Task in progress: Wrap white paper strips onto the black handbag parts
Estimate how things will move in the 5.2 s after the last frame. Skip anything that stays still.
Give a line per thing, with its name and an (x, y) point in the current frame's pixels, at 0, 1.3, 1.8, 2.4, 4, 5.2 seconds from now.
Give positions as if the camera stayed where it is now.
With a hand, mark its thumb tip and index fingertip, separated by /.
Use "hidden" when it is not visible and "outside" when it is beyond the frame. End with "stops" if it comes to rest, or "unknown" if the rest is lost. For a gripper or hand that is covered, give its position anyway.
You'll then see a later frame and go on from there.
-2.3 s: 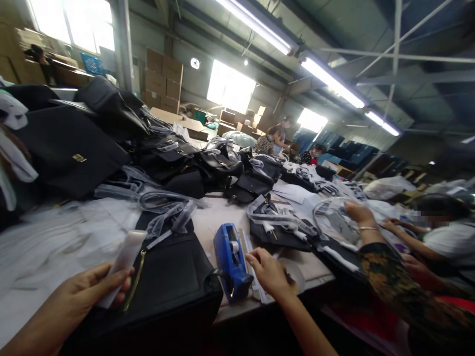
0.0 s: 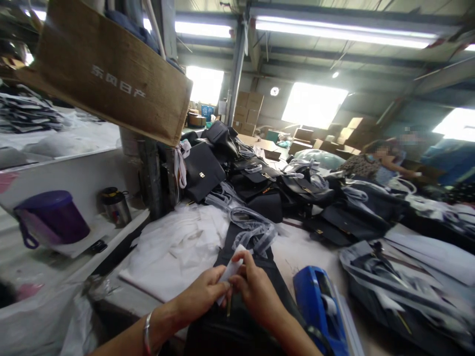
folded white paper strip: (231, 273) hidden (229, 263) (227, 266) (219, 273) (213, 285)

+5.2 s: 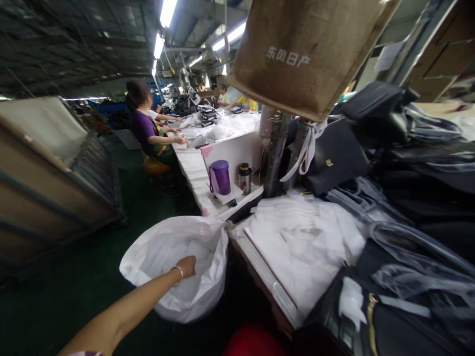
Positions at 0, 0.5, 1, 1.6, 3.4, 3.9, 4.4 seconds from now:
white paper sheet: hidden (183, 252) (347, 285) outside hidden hidden hidden
black handbag with gold zipper: (397, 321) (397, 321) (397, 321) (397, 321) (421, 340) (422, 341) (413, 350)
left hand: (200, 265)/(197, 261) (185, 239)/(183, 240) (314, 259)/(304, 265) outside unknown

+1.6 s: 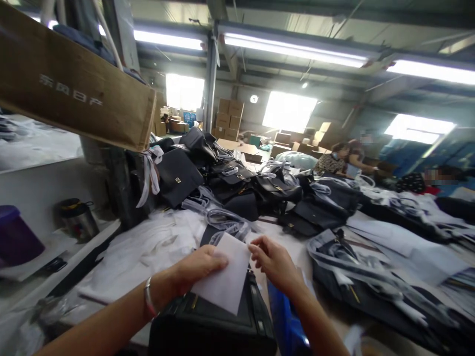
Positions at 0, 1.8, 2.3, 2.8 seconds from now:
white paper sheet: (225, 274) (271, 278) (277, 269) (272, 267)
black handbag with gold zipper: (214, 318) (233, 270) (234, 270) (233, 279)
left hand: (229, 266)/(229, 273) (278, 281)/(284, 280) (287, 278)/(289, 283) (285, 273)/(284, 276)
right hand: (251, 252)/(251, 258) (284, 258)/(281, 258) (283, 256)/(278, 260) (281, 255)/(277, 256)

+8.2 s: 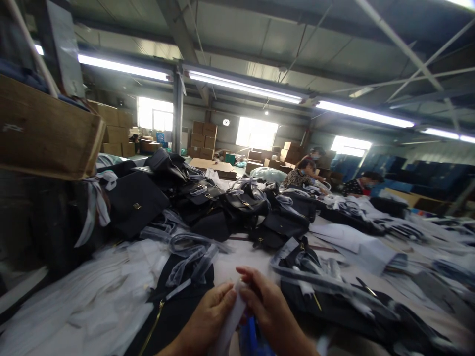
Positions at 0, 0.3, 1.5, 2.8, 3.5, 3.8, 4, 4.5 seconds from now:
white paper sheet: (233, 312) (232, 309) (227, 314) (230, 303) (234, 304) (226, 305) (221, 304) (217, 300)
black handbag with gold zipper: (177, 316) (176, 316) (166, 347) (175, 308) (177, 311) (177, 309) (176, 310) (173, 307)
left hand: (242, 288)/(251, 299) (239, 290)/(248, 296) (241, 297)/(247, 298) (244, 294)/(241, 309) (247, 301)/(250, 311) (235, 291)/(244, 287) (230, 289)/(237, 286) (225, 283)/(232, 286)
right hand: (244, 290)/(237, 273) (244, 289)/(247, 273) (268, 348)/outside unknown

